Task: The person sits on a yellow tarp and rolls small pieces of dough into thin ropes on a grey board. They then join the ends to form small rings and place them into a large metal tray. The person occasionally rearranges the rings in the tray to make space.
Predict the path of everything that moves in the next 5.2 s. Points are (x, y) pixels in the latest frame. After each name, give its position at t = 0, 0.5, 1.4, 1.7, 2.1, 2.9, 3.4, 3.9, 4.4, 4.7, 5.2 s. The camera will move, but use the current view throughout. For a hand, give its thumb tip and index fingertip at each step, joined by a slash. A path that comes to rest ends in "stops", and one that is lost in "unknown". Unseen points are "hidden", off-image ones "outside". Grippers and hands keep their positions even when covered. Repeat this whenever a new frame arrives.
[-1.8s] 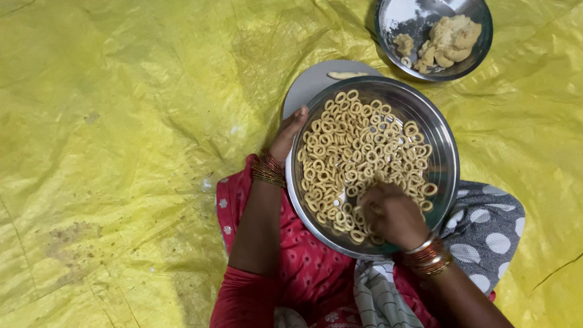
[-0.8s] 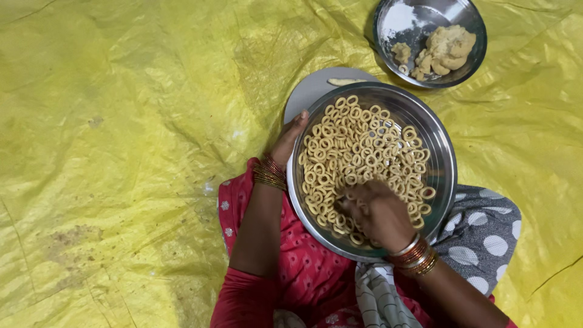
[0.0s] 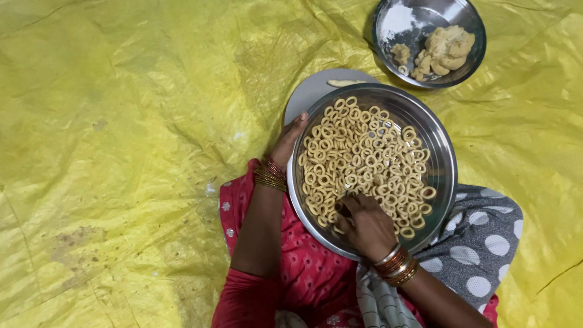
left hand: (303, 115)/(309, 112) (304, 116)/(318, 113) (304, 114)/(319, 113) (304, 114)/(320, 113) (302, 114)/(319, 113) (303, 112)/(320, 110) stops
right hand: (339, 218)/(342, 201) (339, 217)/(344, 207) (363, 193)/(358, 174) (387, 186)/(388, 175) (358, 182)/(358, 171) (364, 179)/(366, 163) (405, 170)/(411, 155) (393, 156)/(391, 148) (369, 149)/(377, 140) (405, 146)/(410, 129) (394, 130)/(396, 126)

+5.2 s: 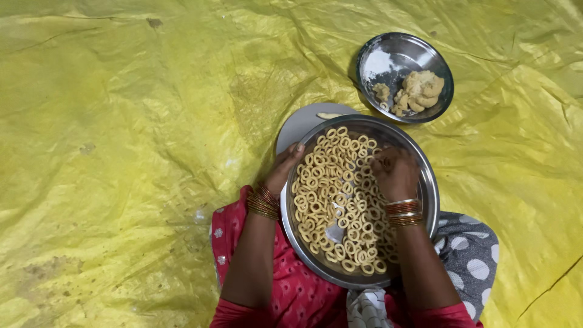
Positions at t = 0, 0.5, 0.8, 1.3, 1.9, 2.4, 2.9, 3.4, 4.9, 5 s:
right hand: (377, 162)/(379, 158) (365, 165)/(367, 160) (364, 168)/(366, 161) (371, 161)/(364, 149) (361, 185)/(366, 172) (375, 169)/(374, 163) (359, 185)/(364, 174) (358, 181)/(361, 175) (368, 155)/(377, 138) (366, 157)/(374, 142)

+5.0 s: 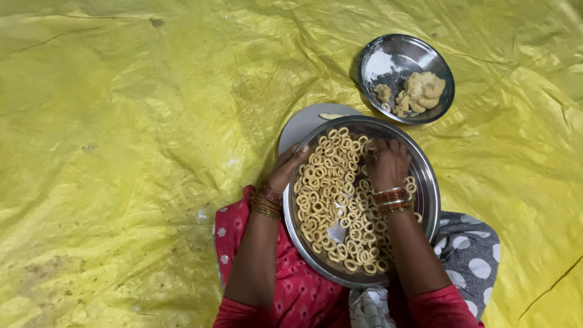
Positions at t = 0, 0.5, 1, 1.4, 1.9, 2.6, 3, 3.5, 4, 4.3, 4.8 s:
right hand: (368, 157)/(375, 142) (369, 156)/(374, 146) (348, 163)/(346, 149) (358, 163)/(362, 143) (360, 181)/(361, 167) (369, 236)/(367, 210) (389, 262)/(381, 243) (395, 228)/(404, 202) (401, 246)/(401, 232) (423, 210)/(422, 193) (381, 188)/(379, 165)

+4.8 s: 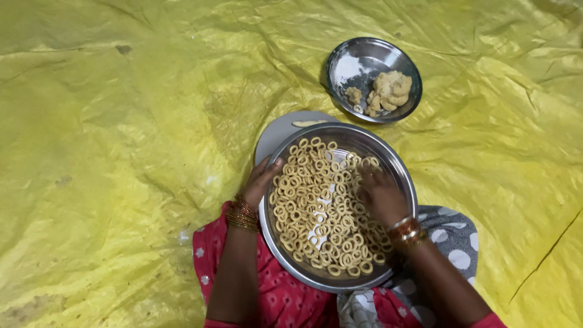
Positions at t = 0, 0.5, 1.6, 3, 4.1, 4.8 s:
large steel tray of dough rings: (338, 207) (338, 205) (331, 190) (175, 147) stops
left hand: (280, 162)/(285, 157) (280, 160)/(285, 155) (267, 164)/(266, 157) (187, 157)/(158, 170) (180, 173)/(170, 174) (181, 174)/(169, 174)
right hand: (359, 191)/(354, 168) (376, 247)/(367, 222) (435, 175)/(425, 174) (283, 143)/(281, 144) (230, 93)/(225, 94) (237, 115)/(236, 110)

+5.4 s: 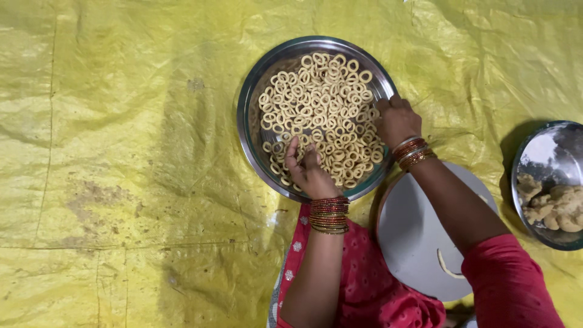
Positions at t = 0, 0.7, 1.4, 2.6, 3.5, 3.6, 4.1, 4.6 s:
right hand: (378, 122)/(380, 106) (382, 124)/(381, 120) (368, 122)/(372, 115) (370, 81)/(365, 69) (357, 91)/(359, 83) (352, 88)/(351, 92) (348, 66)/(351, 59) (324, 117)/(322, 99)

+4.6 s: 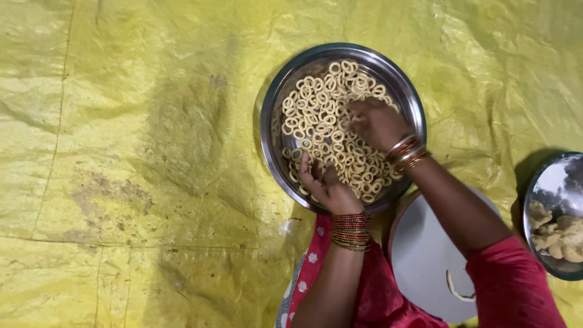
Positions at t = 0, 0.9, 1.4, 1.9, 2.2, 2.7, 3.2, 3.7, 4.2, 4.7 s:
left hand: (329, 169)/(307, 153) (326, 165)/(306, 151) (335, 161)/(311, 148) (334, 158)/(313, 145) (332, 156)/(310, 143) (333, 156)/(303, 146) (333, 157)/(308, 145) (335, 157)/(310, 145) (336, 159)/(312, 145) (336, 160)/(316, 145)
right hand: (348, 127)/(347, 108) (341, 139)/(336, 128) (368, 121)/(365, 121) (359, 67)/(362, 64) (379, 54)/(381, 45) (393, 81)/(389, 88) (388, 81)/(391, 80) (381, 118)/(370, 115) (392, 69)/(394, 72) (377, 76)/(382, 75)

